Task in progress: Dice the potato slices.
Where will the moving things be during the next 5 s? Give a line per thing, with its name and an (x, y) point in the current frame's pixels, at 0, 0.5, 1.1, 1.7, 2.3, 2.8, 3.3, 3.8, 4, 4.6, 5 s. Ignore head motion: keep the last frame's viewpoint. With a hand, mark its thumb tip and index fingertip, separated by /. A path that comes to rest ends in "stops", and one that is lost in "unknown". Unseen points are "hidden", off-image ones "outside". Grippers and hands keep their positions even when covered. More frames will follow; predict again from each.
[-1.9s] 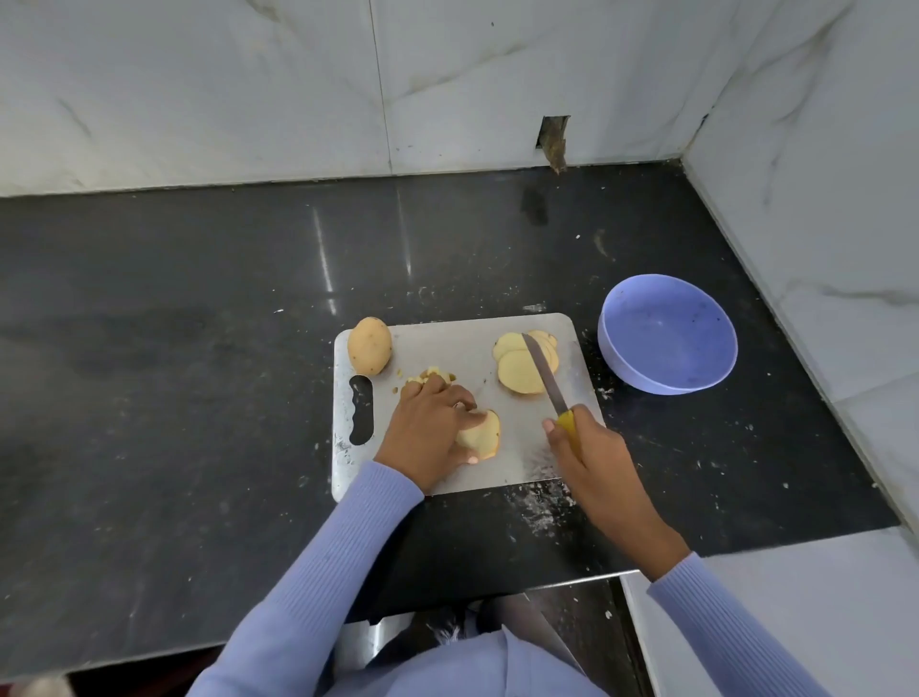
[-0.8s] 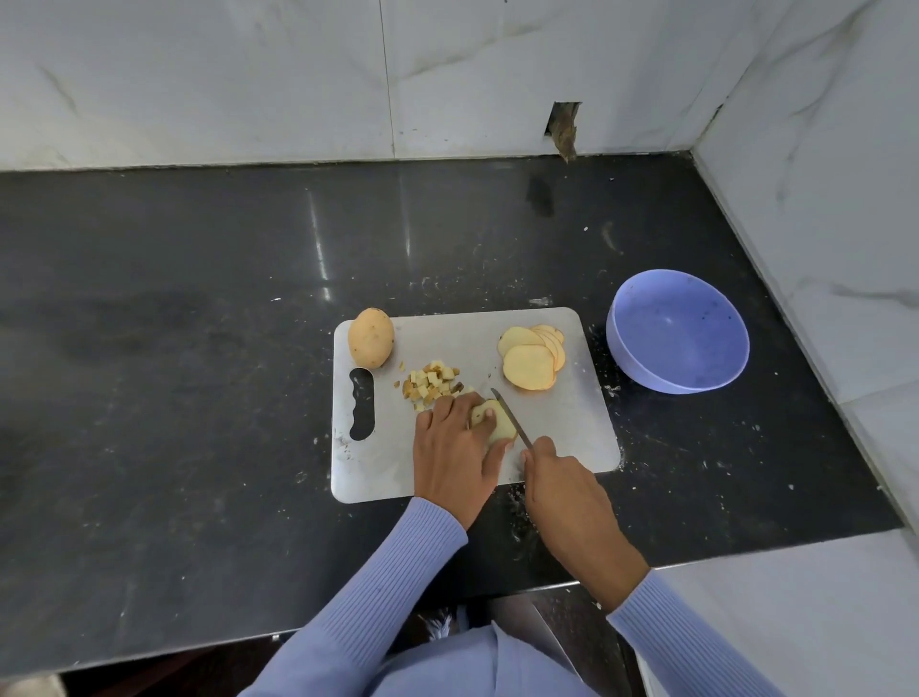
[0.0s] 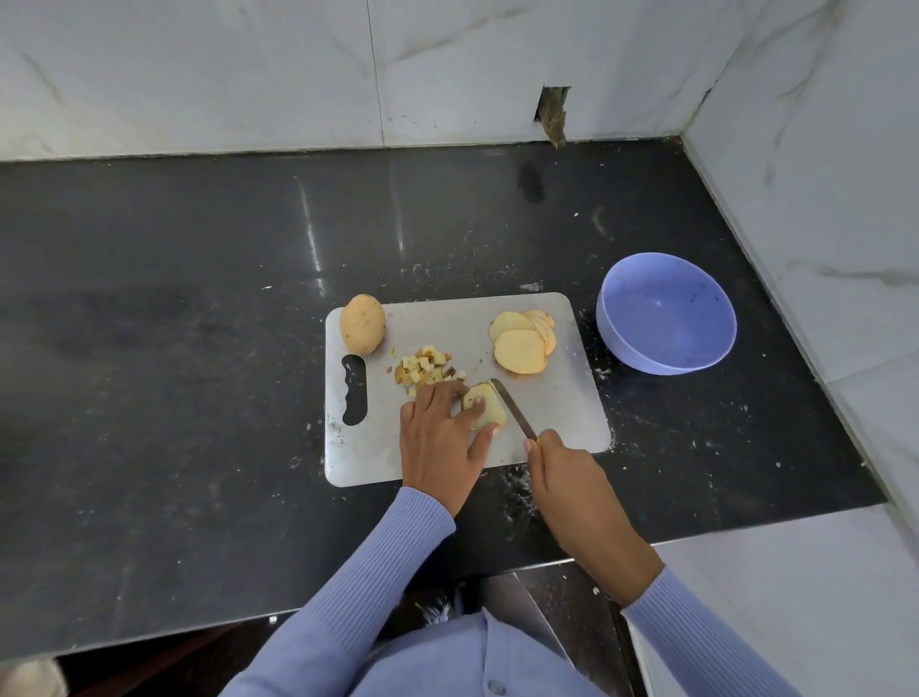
yellow-handled knife: (524, 425) (510, 415) (539, 449) (508, 422) (531, 457) (498, 417) (527, 479) (518, 437) (501, 423) (521, 478) (515, 446)
left hand: (487, 424)/(474, 409) (491, 427)/(477, 412) (487, 427)/(475, 412) (487, 425)/(471, 410) (474, 422)/(471, 408) (477, 424)/(469, 411) (478, 417)/(468, 409) (472, 420)/(468, 404) (473, 424)/(469, 410) (474, 419)/(468, 410) (466, 422)/(465, 409)
right hand: (524, 436)/(534, 458) (508, 426)/(515, 443) (545, 465)/(550, 478) (504, 433)/(512, 447) (535, 478)/(544, 495) (494, 425)/(504, 440) (531, 496)/(541, 515) (518, 450)/(526, 470) (500, 433)/(509, 452) (525, 495)/(531, 510) (515, 461)/(522, 480)

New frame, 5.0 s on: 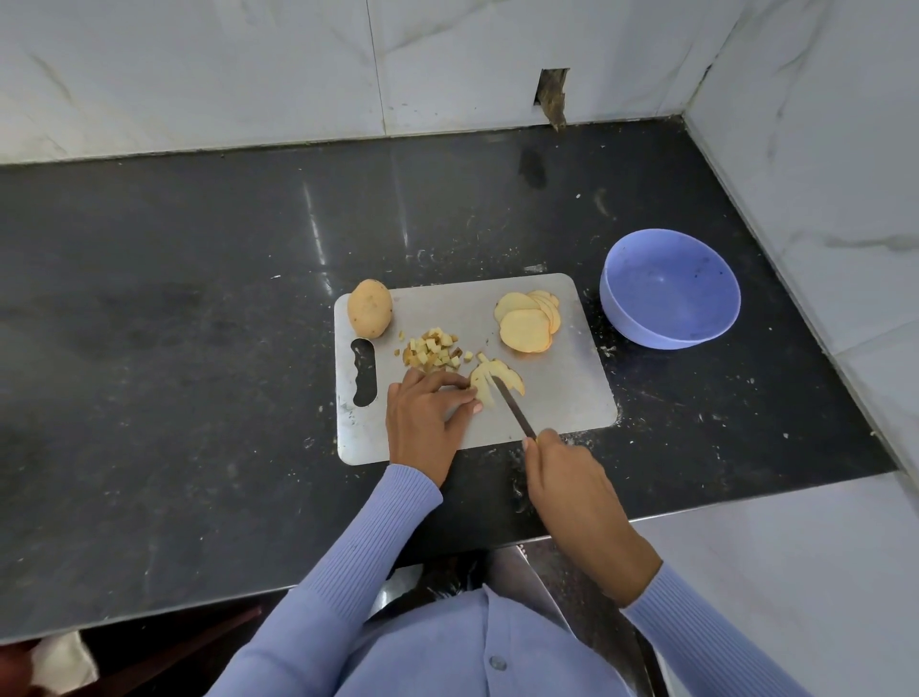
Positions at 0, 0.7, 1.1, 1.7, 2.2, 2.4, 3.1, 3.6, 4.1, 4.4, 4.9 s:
yellow-handled knife: (523, 421) (518, 438) (528, 429) (510, 418) (497, 413) (514, 438) (552, 379) (498, 335) (542, 344) (529, 337) (547, 340)
left hand: (474, 401)/(472, 388) (476, 399)/(467, 397) (475, 399)/(466, 394) (475, 401)/(465, 399) (474, 403)/(466, 400) (475, 399)/(468, 395) (465, 389)/(464, 368) (464, 392)/(465, 383) (465, 399)/(465, 386) (483, 405)/(473, 377) (493, 412)/(489, 390)
right hand: (523, 435)/(530, 454) (523, 454)/(530, 467) (528, 443)/(537, 462) (509, 428)/(518, 447) (498, 422)/(507, 437) (518, 453)/(528, 466) (529, 412)/(562, 423) (482, 392)/(507, 371) (527, 408)/(540, 379) (522, 400)/(529, 372) (529, 373)/(548, 384)

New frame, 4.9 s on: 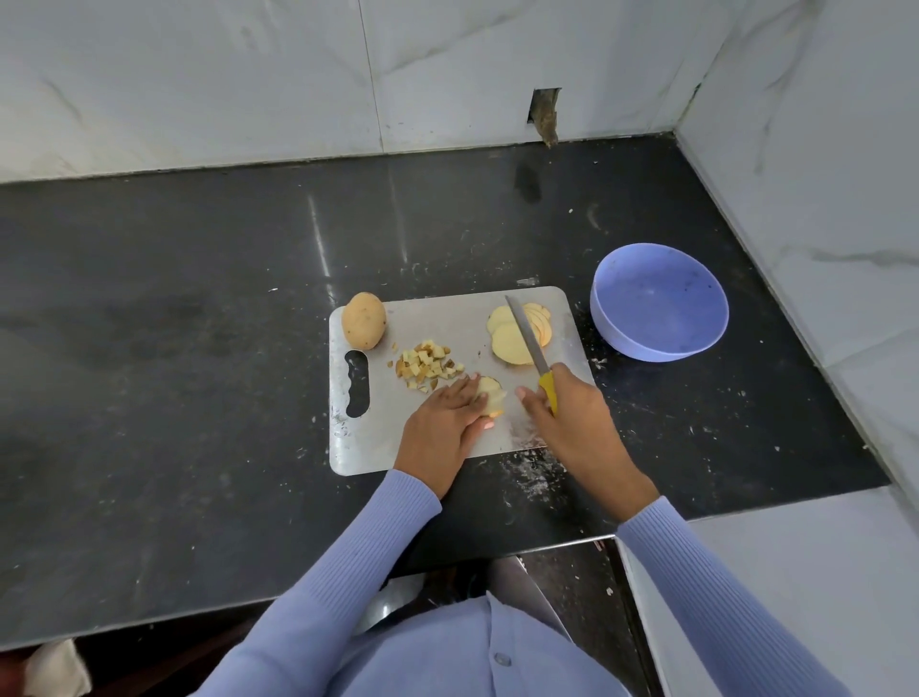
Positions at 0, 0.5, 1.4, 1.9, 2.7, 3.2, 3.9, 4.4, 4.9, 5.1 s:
yellow-handled knife: (536, 352) (519, 411) (529, 434) (507, 410) (533, 436) (496, 411) (518, 434) (490, 418) (510, 453) (511, 447)
left hand: (483, 423)/(480, 402) (487, 418)/(485, 404) (486, 416)/(487, 403) (482, 415)/(481, 404) (480, 415)/(481, 404) (477, 419)/(471, 403) (477, 418)/(476, 411) (469, 421)/(464, 414) stops
right hand: (518, 385)/(537, 396) (518, 417)/(529, 440) (531, 446)/(540, 462) (506, 414)/(515, 434) (532, 447)/(540, 461) (494, 417)/(503, 437) (517, 443)/(528, 458) (489, 426)/(500, 443) (515, 471)/(524, 486) (514, 459)/(525, 476)

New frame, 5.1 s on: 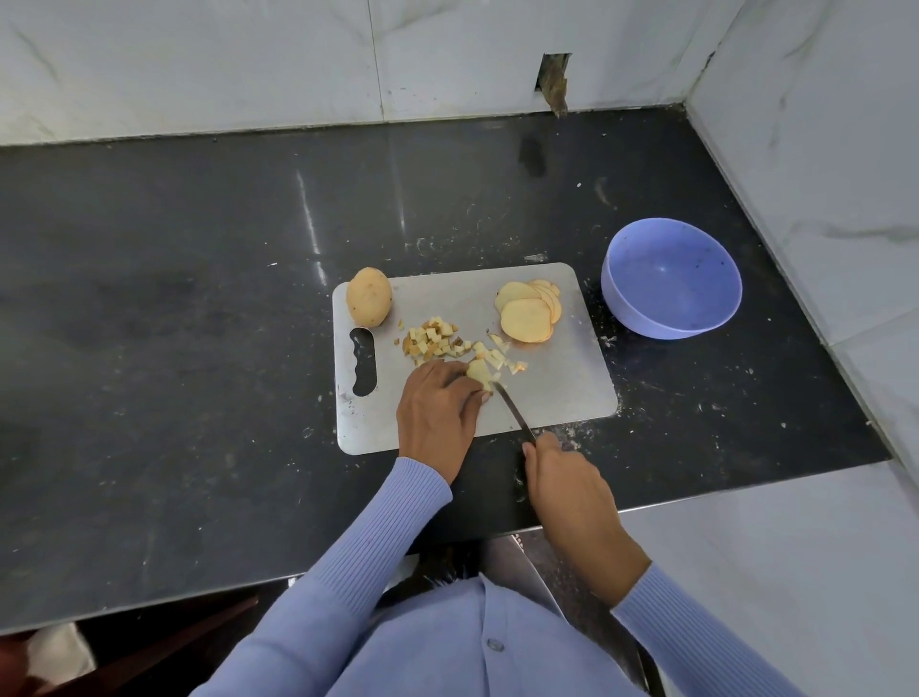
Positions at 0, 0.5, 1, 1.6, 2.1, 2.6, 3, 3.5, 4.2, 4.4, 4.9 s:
yellow-handled knife: (523, 425) (502, 398) (491, 398) (502, 400) (504, 393) (522, 411) (512, 396) (544, 400) (545, 410) (536, 411) (528, 416)
left hand: (480, 397)/(473, 393) (475, 399)/(470, 392) (472, 393)/(470, 392) (473, 395)/(471, 391) (467, 383)/(462, 380) (463, 380)/(461, 382) (489, 393)/(480, 392) (497, 401)/(490, 395) (497, 397)/(482, 390) (486, 396)/(477, 387) (485, 397)/(482, 391)
right hand: (526, 437)/(536, 454) (496, 408)/(505, 427) (492, 409)/(501, 419) (506, 412)/(517, 415) (513, 407)/(522, 411) (535, 425)/(542, 431) (517, 406)/(530, 418) (546, 409)/(562, 433) (548, 424)/(563, 445) (539, 422)/(552, 443) (528, 428)/(536, 438)

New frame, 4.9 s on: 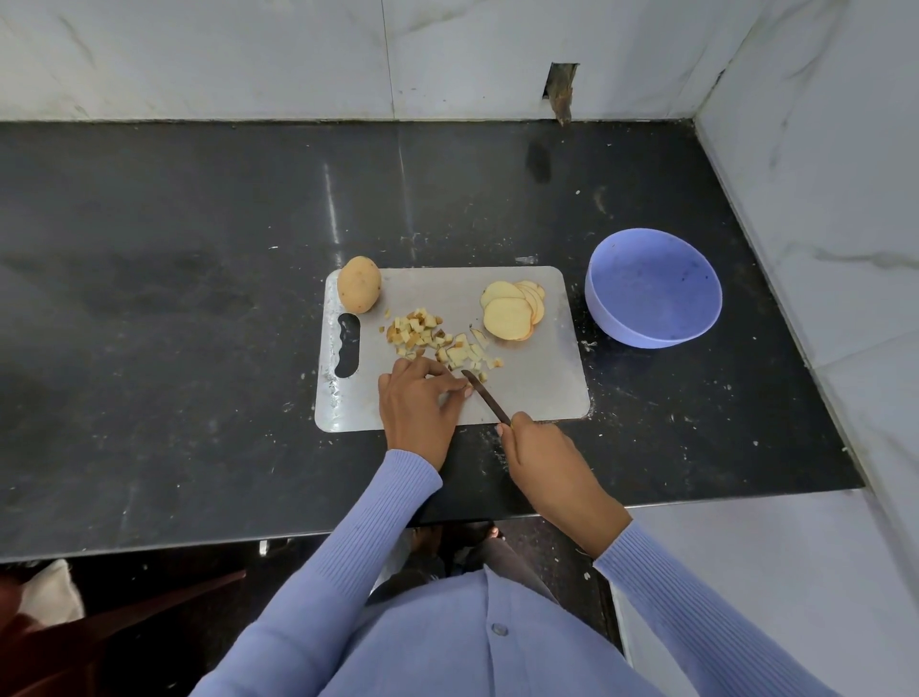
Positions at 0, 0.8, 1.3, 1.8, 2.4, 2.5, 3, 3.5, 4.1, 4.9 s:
yellow-handled knife: (498, 411) (535, 385) (477, 300) (488, 305) (493, 302) (484, 309) (568, 310) (576, 325) (567, 338) (538, 335)
round potato slice: (468, 361) (470, 361) (447, 350) (457, 342) (446, 341) (446, 341) hidden hidden hidden hidden
round potato slice: (507, 318) (507, 318) (507, 318) (507, 318) (507, 318) (507, 318) (507, 318) (504, 313) (497, 373) (491, 373)
left hand: (460, 389)/(458, 383) (432, 364)/(436, 355) (411, 359)/(414, 349) (457, 382)/(460, 375) (423, 344)/(428, 334) (424, 348)/(426, 338) (487, 336)/(473, 316) (519, 315)/(498, 267) (488, 379)/(494, 370) (475, 408)/(464, 376)
right hand: (496, 422)/(506, 433) (518, 408)/(545, 421) (456, 354)/(471, 335) (479, 352)/(489, 338) (482, 345)/(491, 335) (470, 359)/(483, 340) (535, 354)/(551, 355) (545, 361)/(561, 360) (536, 376)/(551, 372) (519, 353)/(533, 379)

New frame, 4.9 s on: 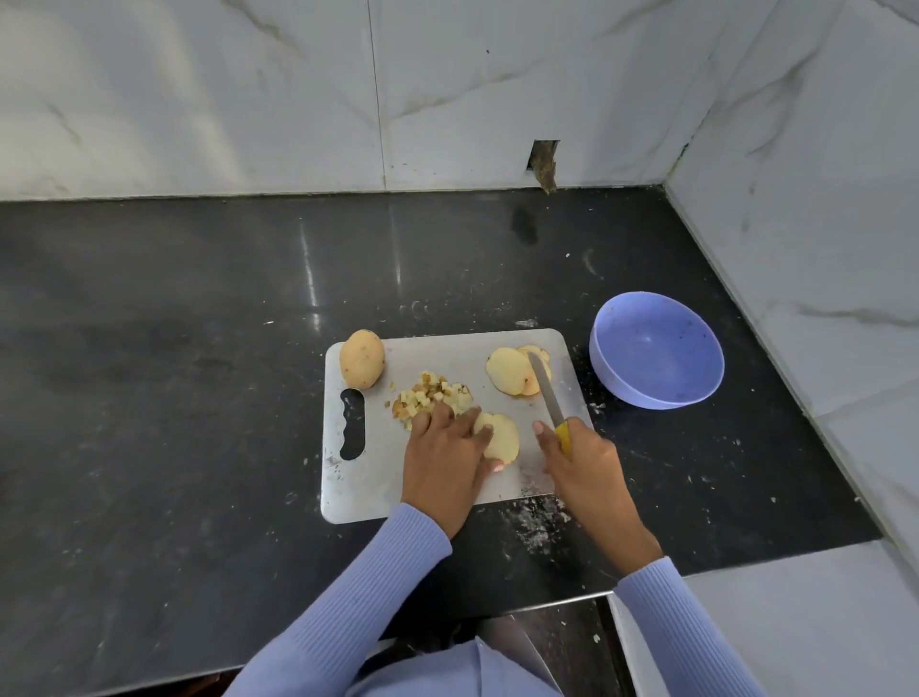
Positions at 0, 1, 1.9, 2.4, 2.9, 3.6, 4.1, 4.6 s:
yellow-handled knife: (551, 404) (531, 452) (531, 448) (533, 467) (542, 486) (520, 446) (538, 496) (537, 471)
left hand: (489, 482)/(476, 448) (491, 470)/(482, 449) (493, 466)/(491, 459) stops
right hand: (533, 423)/(549, 449) (529, 460)/(538, 471) (530, 455)/(540, 476) (534, 481)/(541, 488) (545, 500)/(553, 507) (518, 452)/(528, 468) (540, 517)/(547, 524) (534, 484)/(543, 503)

